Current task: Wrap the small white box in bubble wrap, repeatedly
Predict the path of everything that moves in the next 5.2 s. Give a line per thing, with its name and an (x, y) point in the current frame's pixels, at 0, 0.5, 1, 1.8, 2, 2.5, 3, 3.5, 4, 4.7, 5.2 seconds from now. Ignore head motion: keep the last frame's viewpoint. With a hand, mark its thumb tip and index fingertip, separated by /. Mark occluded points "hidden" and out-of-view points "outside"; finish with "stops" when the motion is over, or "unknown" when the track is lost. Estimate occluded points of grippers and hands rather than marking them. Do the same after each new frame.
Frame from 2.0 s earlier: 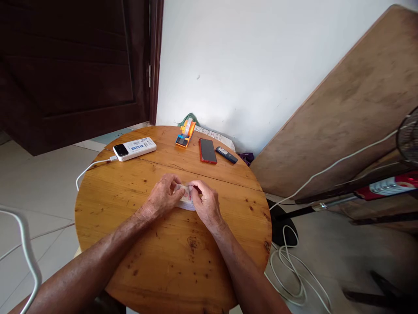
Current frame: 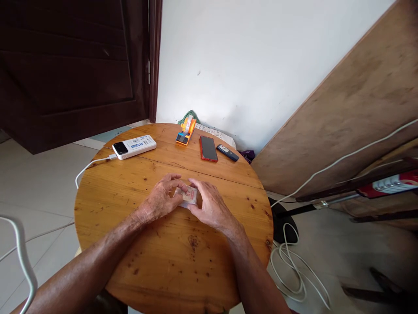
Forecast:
left hand: (179, 195)/(187, 194) (179, 195)/(188, 194) (179, 196)/(188, 193) (180, 200)/(190, 186) (176, 197)/(186, 178) (182, 202)/(181, 175) (182, 202)/(186, 178) (182, 203)/(187, 182) (181, 204)/(186, 179) (182, 204)/(187, 181) (182, 203)/(187, 184)
right hand: (192, 204)/(186, 181) (192, 202)/(185, 181) (191, 204)/(185, 180) (191, 204)/(189, 178) (194, 206)/(192, 176) (193, 196)/(190, 181) (195, 187)/(189, 188) (196, 191)/(192, 194) (199, 189)/(193, 182) (195, 186)/(190, 188) (189, 192)/(187, 186)

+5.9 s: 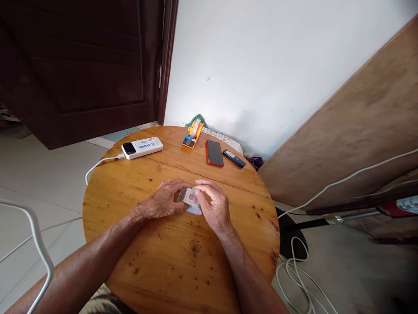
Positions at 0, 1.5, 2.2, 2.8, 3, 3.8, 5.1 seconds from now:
small white box with red logo: (191, 198) (189, 195) (187, 195) (187, 195) (187, 195) (188, 197) (183, 216)
left hand: (184, 205)/(192, 189) (181, 203)/(191, 181) (172, 187)/(178, 178) (179, 185)/(183, 185) (180, 186)/(182, 183) (184, 193)/(183, 181) (186, 195)/(185, 199)
right hand: (199, 189)/(193, 192) (201, 195)/(196, 190) (197, 195)/(194, 194) (194, 192)/(193, 187) (195, 192)/(192, 189) (196, 191)/(193, 189) (207, 186)/(208, 177)

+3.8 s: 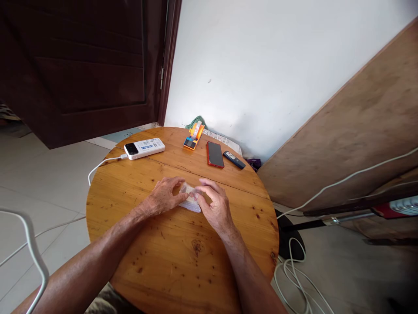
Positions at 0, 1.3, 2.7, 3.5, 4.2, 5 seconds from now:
small white box with red logo: (189, 198) (185, 217) (190, 220) (188, 208) (191, 202) (191, 201)
pinkish bubble wrap sheet: (189, 201) (188, 207) (192, 211) (197, 196) (198, 189) (194, 190)
left hand: (186, 194)/(185, 182) (188, 195)/(186, 200) (193, 199)/(198, 181) (192, 191)/(185, 185) (172, 181)/(171, 183) (169, 177)/(169, 167)
right hand: (198, 192)/(194, 190) (209, 187)/(209, 178) (196, 190)/(199, 185) (215, 182)/(214, 189) (222, 183)/(222, 184) (212, 190)/(211, 183)

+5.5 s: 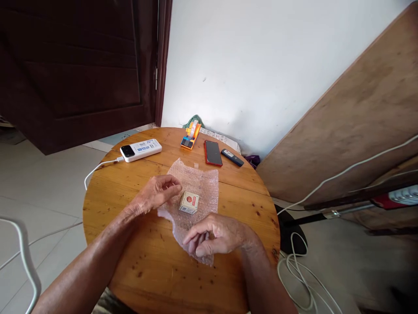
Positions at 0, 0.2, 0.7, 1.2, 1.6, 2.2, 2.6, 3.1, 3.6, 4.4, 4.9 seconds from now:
small white box with red logo: (189, 202) (189, 202) (226, 191) (241, 198) (241, 198) (241, 198) (241, 198) (241, 198) (238, 196) (194, 194) (193, 196)
pinkish bubble wrap sheet: (191, 209) (189, 214) (189, 208) (187, 203) (187, 202) (189, 202) (191, 201) (192, 201) (188, 202) stops
left hand: (181, 187)/(180, 189) (174, 194)/(180, 191) (186, 214)/(191, 185) (190, 216)/(193, 187) (189, 216)/(190, 186) (177, 193)/(175, 181) (178, 198)/(177, 185) (183, 205)/(184, 193) (182, 202)/(184, 192) (170, 190)/(181, 180) (171, 192)/(181, 182)
right hand: (196, 251)/(186, 246) (198, 206)/(197, 202) (224, 197)/(221, 181) (214, 195)/(207, 180) (193, 192)/(191, 182) (203, 188)/(203, 178) (203, 187)/(202, 179) (206, 187)/(203, 179) (241, 200)/(241, 189) (200, 203)/(197, 185) (199, 204)/(197, 186)

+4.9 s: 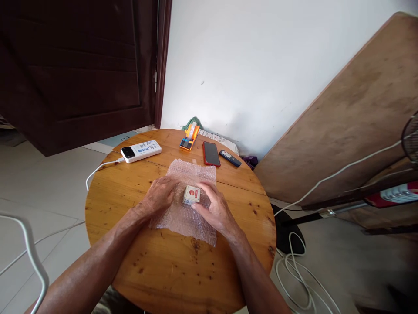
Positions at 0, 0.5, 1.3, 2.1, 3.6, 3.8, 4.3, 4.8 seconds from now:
small white box with red logo: (192, 195) (193, 193) (193, 193) (192, 195) (185, 202) hidden hidden hidden
pinkish bubble wrap sheet: (187, 202) (187, 202) (192, 186) (189, 185) stops
left hand: (170, 192)/(180, 182) (177, 184)/(180, 179) (186, 205)/(187, 190) (186, 192)/(182, 193) (181, 197)/(182, 198) (172, 195)/(177, 188) (166, 193)/(165, 186) (163, 197)/(160, 197)
right hand: (197, 202)/(195, 185) (196, 233)/(190, 215) (209, 200)/(207, 205) (204, 197)/(208, 202) (188, 211)/(185, 201) (186, 211)/(182, 201) stops

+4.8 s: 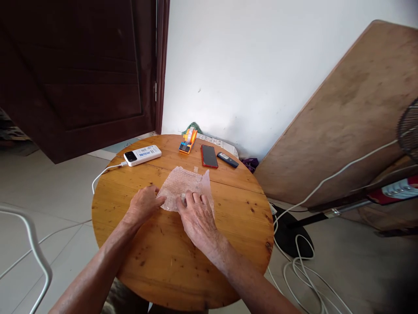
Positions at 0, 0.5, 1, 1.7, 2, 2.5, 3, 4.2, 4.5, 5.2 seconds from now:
pinkish bubble wrap sheet: (185, 187) (196, 184) (197, 194) (195, 196) (195, 195) (191, 190) stops
left hand: (163, 197)/(161, 198) (185, 200)/(184, 205) (179, 209)/(190, 207) (184, 207)/(191, 207) (186, 205)/(191, 207) (189, 207)/(191, 210) (189, 206)/(190, 202) (185, 207)/(193, 201) (186, 208)/(196, 197) (187, 208)/(195, 205)
right hand: (186, 207)/(179, 201) (187, 209)/(183, 187) (210, 202)/(206, 190) (203, 205)/(211, 190) (202, 202)/(207, 189) (193, 193)/(198, 185) (196, 203)/(197, 184) (201, 191)/(200, 180) (198, 192)/(195, 181) (201, 188)/(204, 182)

